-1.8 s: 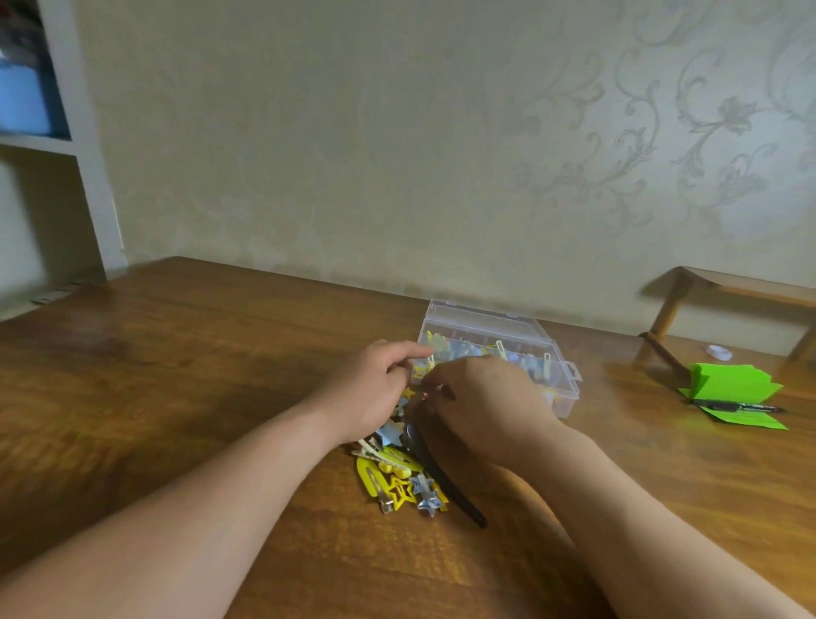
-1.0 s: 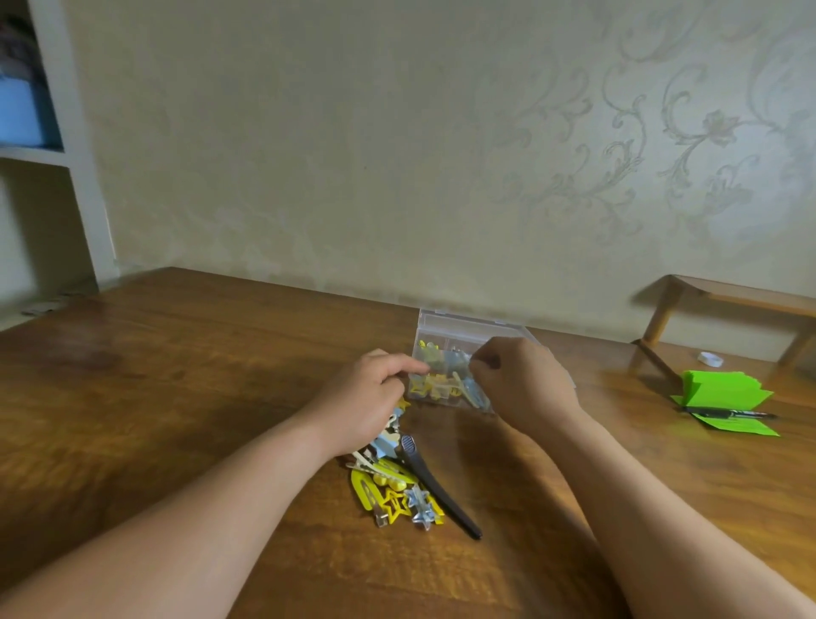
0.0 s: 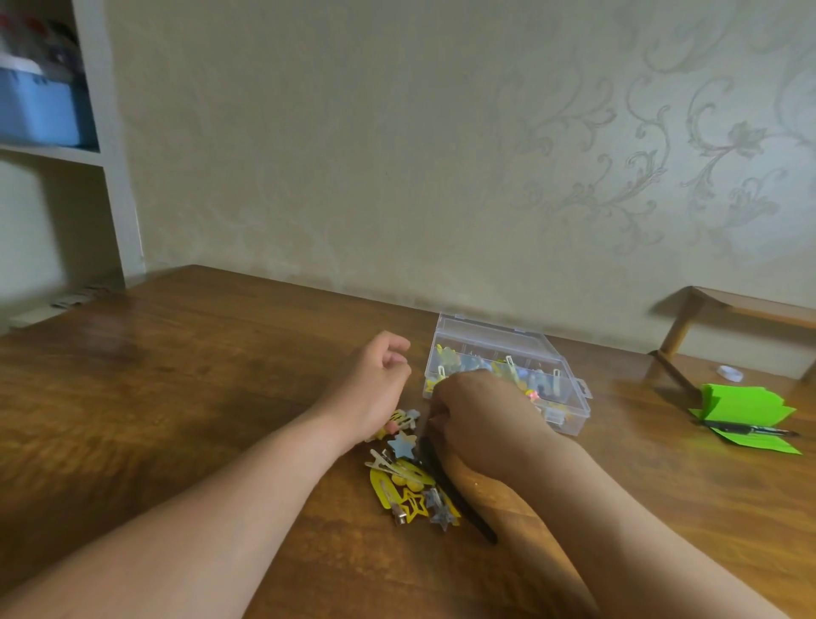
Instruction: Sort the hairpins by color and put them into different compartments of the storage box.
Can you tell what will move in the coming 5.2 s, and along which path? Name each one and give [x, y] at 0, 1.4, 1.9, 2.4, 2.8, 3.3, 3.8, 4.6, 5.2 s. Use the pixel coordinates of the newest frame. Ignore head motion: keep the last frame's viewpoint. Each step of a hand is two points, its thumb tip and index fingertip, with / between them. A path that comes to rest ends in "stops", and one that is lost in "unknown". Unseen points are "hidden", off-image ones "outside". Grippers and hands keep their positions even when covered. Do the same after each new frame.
left hand: [400, 356]/[410, 339] [401, 363]/[415, 348] [402, 365]/[417, 347] [413, 379]/[437, 356] [396, 362]/[417, 350] [400, 361]/[417, 353] [401, 361]/[417, 350] [403, 366]/[420, 352] [378, 355]/[398, 348]
right hand: [439, 406]/[438, 413] [452, 414]/[442, 409] [531, 356]/[523, 359] [557, 378]/[551, 393] [474, 387]/[461, 392] [422, 421]/[421, 419] [486, 381]/[476, 386] [534, 361]/[531, 372] [414, 420]/[398, 413]

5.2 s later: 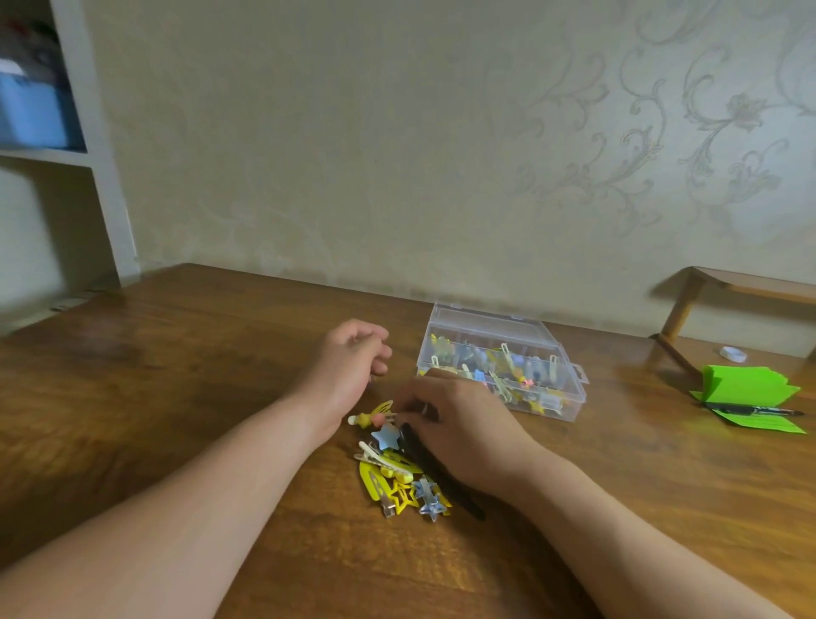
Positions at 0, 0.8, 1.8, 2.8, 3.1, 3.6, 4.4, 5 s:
small yellow snap clip: [381, 410] [381, 410] [381, 410] [432, 377] [475, 335] [432, 343] hidden hidden
left hand: [369, 346]/[389, 339] [417, 359]/[438, 354] [377, 336]/[396, 335] [424, 382]/[430, 385] [392, 349]/[399, 356] [385, 350]/[394, 360] [390, 360]/[397, 371] [392, 364]/[398, 377]
right hand: [405, 410]/[389, 404] [507, 369]/[512, 374] [436, 375]/[430, 383] [448, 371]/[441, 376] [491, 337]/[486, 338] [440, 346]/[438, 358] [462, 356]/[455, 358] [418, 424]/[409, 418]

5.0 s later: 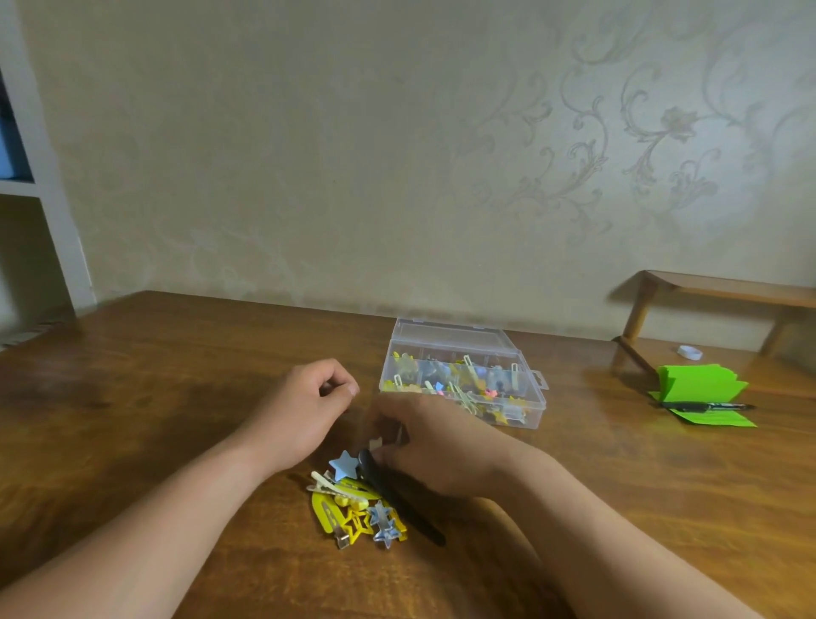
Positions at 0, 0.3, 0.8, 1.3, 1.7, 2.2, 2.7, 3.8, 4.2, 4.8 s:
long black hair clip: [400, 504] [400, 504] [400, 504] [400, 504] [400, 504] [400, 504] [400, 504] [400, 504] [412, 492] [399, 495]
light blue star clip: [344, 466] [344, 466] [344, 466] [344, 466] [344, 466] [333, 480] [415, 361] hidden hidden hidden
right hand: [376, 446]/[367, 440] [489, 345]/[485, 346] [518, 369]/[520, 378] [429, 379]/[422, 387] [346, 448]/[328, 445] [336, 464]/[340, 462] [418, 360]/[418, 356] [393, 427]/[391, 421] [376, 452]/[374, 444] [345, 491]/[349, 483]

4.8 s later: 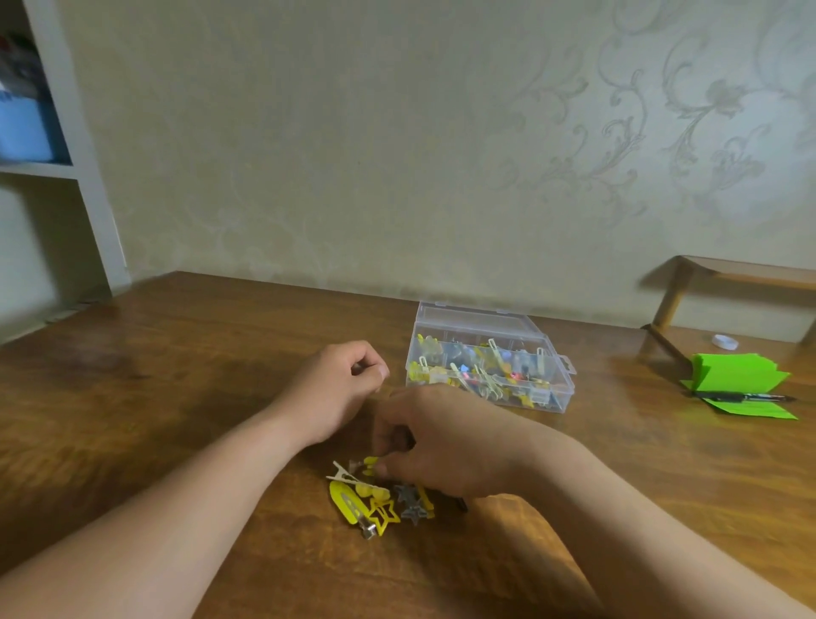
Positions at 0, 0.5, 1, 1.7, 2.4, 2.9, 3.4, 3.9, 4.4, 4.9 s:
large yellow oval clip: [349, 504] [349, 504] [349, 504] [349, 504] [349, 504] [341, 491] [334, 435] [482, 332] [479, 381] [469, 386]
white clip with yellow beads: [358, 482] [358, 482] [358, 482] [358, 482] [349, 468] [371, 471] [392, 473] stops
large yellow oval clip: [375, 465] [470, 355] [454, 381] stops
left hand: [381, 369]/[385, 381] [382, 361]/[389, 376] [382, 361]/[389, 374] [382, 362]/[389, 374] [362, 351]/[372, 358] [363, 353]/[372, 360] [370, 354]/[376, 360] [370, 349]/[381, 359] stops
right hand: [374, 464]/[378, 457] [478, 336]/[477, 333] [457, 353]/[450, 351] [476, 344]/[469, 355] [352, 474]/[346, 456] [344, 495]/[359, 480] [345, 443]/[369, 452] [507, 327]/[491, 328] [480, 354]/[473, 349] [423, 370]/[414, 363]

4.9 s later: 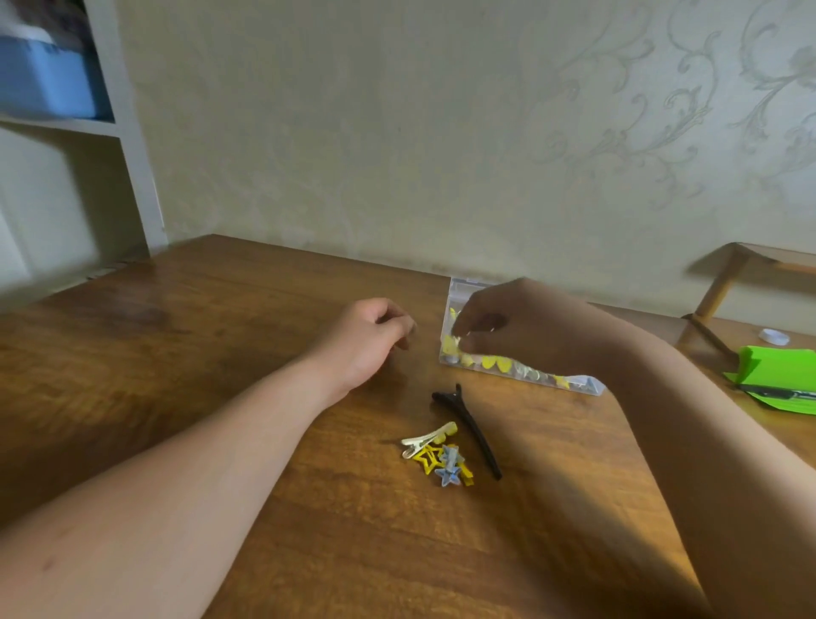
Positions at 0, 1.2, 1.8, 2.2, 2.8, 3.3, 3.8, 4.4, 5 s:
silver-blue double star clip: [449, 466] [449, 466] [449, 466] [449, 466] [449, 466] [449, 466] [449, 466] [439, 455] [498, 320]
yellow star outline clip: [428, 458] [428, 458] [428, 458] [428, 458] [435, 373] hidden hidden hidden hidden
white clip with yellow beads: [430, 439] [534, 343] hidden hidden hidden hidden hidden hidden hidden
left hand: [409, 317]/[418, 331] [412, 330]/[421, 339] [412, 329]/[421, 339] [413, 332]/[418, 343] [420, 331]/[420, 343] [414, 328]/[423, 340] stops
right hand: [461, 342]/[452, 334] [531, 329]/[534, 327] [518, 302]/[522, 312] [428, 395]/[417, 386] [417, 394]/[414, 377] [496, 330]/[485, 326] [476, 338]/[465, 336] [440, 453]/[438, 442] [504, 318]/[512, 321]

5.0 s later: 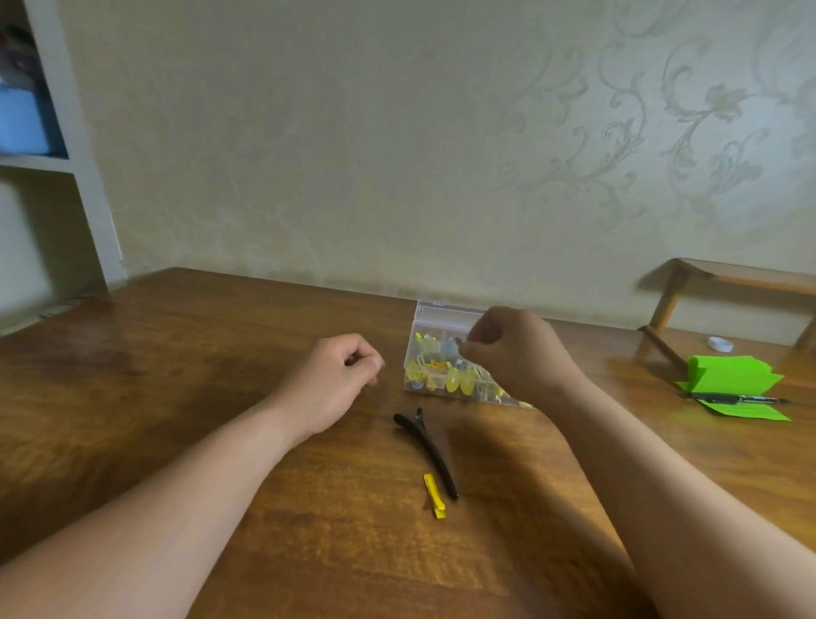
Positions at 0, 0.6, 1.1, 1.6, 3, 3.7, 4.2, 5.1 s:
long black hair clip: [433, 452] [433, 452] [433, 452] [433, 452] [433, 452] [436, 414] [430, 339] [495, 351]
straight yellow hair clip: [435, 495] [435, 495] [435, 495] [415, 491] [431, 362] stops
left hand: [376, 357]/[385, 370] [376, 358]/[385, 370] [376, 358]/[383, 370] [374, 360]/[383, 371] [379, 355]/[386, 370] [377, 340]/[384, 364] [405, 358]/[407, 381] [393, 341]/[396, 324]
right hand: [464, 342]/[472, 344] [471, 340]/[462, 348] [445, 483]/[422, 469] [421, 502]/[406, 481] [456, 330]/[450, 332] [408, 368]/[411, 359] [441, 322]/[444, 327] [509, 347]/[505, 349]

